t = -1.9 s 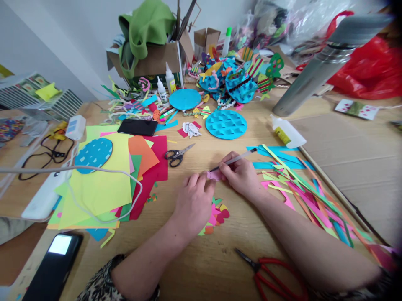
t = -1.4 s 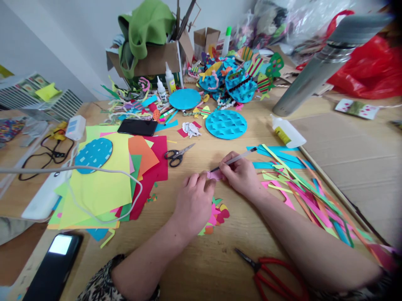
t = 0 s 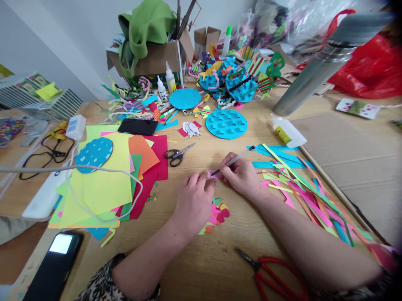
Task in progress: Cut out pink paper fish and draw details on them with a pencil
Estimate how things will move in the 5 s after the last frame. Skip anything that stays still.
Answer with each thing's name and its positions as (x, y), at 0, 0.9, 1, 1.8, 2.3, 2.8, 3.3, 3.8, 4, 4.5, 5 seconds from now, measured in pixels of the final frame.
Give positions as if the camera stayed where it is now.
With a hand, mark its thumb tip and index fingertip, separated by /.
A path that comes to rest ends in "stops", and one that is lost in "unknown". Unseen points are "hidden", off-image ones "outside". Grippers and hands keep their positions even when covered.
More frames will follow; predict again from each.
clear pen with black tip: (232, 161) (245, 158) (249, 159) (238, 159) (232, 163) stops
left hand: (208, 190)/(215, 179) (207, 192)/(216, 180) (209, 194)/(216, 180) (217, 193)/(216, 179) stops
right hand: (220, 167)/(223, 170) (226, 159)/(229, 164) (229, 157)/(231, 162) (220, 161)/(222, 161) (215, 166)/(221, 170) (215, 167)/(218, 172) stops

